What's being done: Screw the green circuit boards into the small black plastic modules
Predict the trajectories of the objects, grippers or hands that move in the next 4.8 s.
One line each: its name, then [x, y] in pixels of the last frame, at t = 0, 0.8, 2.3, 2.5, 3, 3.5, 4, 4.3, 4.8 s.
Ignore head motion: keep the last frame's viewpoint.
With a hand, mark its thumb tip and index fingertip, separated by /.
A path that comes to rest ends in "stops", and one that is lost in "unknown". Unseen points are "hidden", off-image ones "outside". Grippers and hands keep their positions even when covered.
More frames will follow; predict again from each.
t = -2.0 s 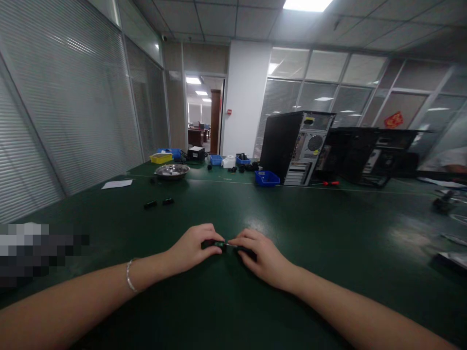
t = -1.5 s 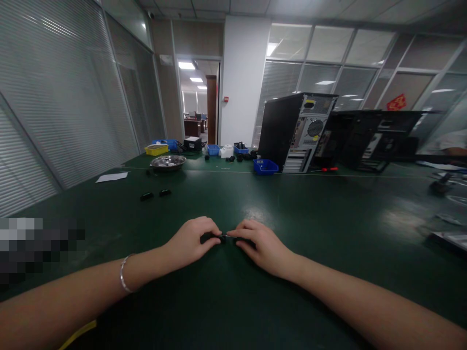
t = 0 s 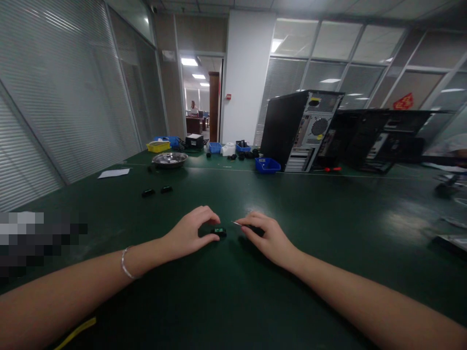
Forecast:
small black plastic module with green circuit board: [219, 231] [222, 232] [195, 207] [191, 204] [180, 203] [168, 202] [157, 202] stops
small black plastic module with green circuit board: [166, 190] [166, 190] [166, 190] [166, 190] [166, 190] [172, 191] [219, 228] [220, 232] [222, 234]
small screwdriver with dark handle: [250, 227] [246, 231] [241, 234] [240, 235] [241, 238] [240, 237] [244, 225] [244, 231] [243, 234]
left hand: [218, 238]/[220, 227] [216, 232]/[222, 233] [197, 210]/[200, 202] [194, 207]/[196, 199] [171, 196]/[171, 189] [175, 191]/[174, 185] [217, 231]/[222, 226] [223, 237]/[224, 232] [225, 240]/[226, 235]
right hand: [243, 228]/[233, 224] [240, 233]/[231, 229] [237, 237]/[228, 236] [236, 237]/[228, 239] [236, 241]/[227, 242] [236, 239]/[227, 239] [239, 228]/[230, 223] [238, 234]/[228, 229] [238, 236]/[228, 233]

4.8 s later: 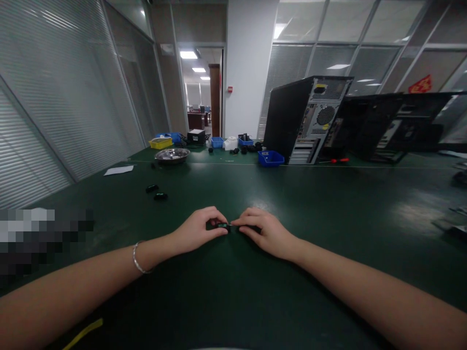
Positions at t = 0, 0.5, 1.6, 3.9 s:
small black plastic module with green circuit board: [224, 227] [223, 229] [223, 232] [222, 236]
left hand: [228, 232]/[229, 228] [228, 235]/[229, 227] [214, 228]/[217, 225] [235, 240]/[235, 223]
right hand: [241, 229]/[230, 225] [241, 228]/[229, 224] [242, 230]/[238, 218] [227, 235]/[225, 225]

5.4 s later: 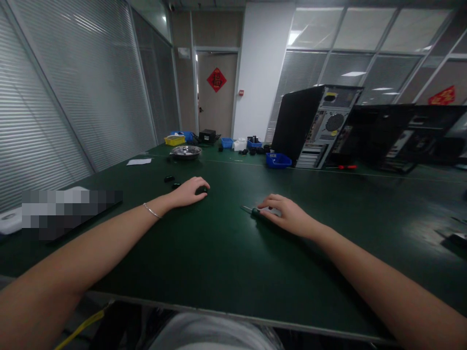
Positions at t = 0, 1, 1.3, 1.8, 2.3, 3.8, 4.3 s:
small black plastic module with green circuit board: [176, 186] [206, 193] [240, 223] [235, 217] [236, 219] [236, 215] [235, 214]
small black plastic module with green circuit board: [201, 190] [192, 183] stops
left hand: [208, 195]/[211, 188] [206, 199]/[208, 193] [243, 230]/[245, 221] [238, 221]/[240, 214] [240, 224]/[240, 218] [238, 223]/[239, 220] [237, 221]/[239, 218]
right hand: [261, 214]/[257, 206] [258, 216]/[254, 207] [251, 220]/[247, 210] [250, 223]/[246, 213] [251, 223]/[247, 215] [255, 214]/[248, 210] [255, 218]/[247, 216]

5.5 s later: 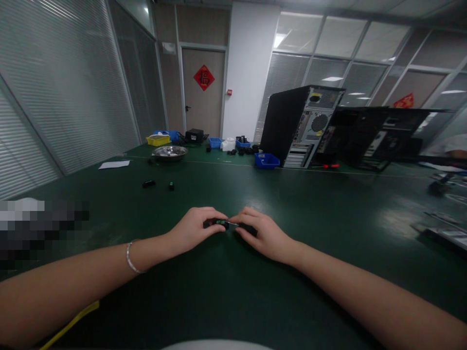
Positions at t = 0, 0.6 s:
right hand: [239, 230]/[226, 224] [238, 225]/[225, 214]

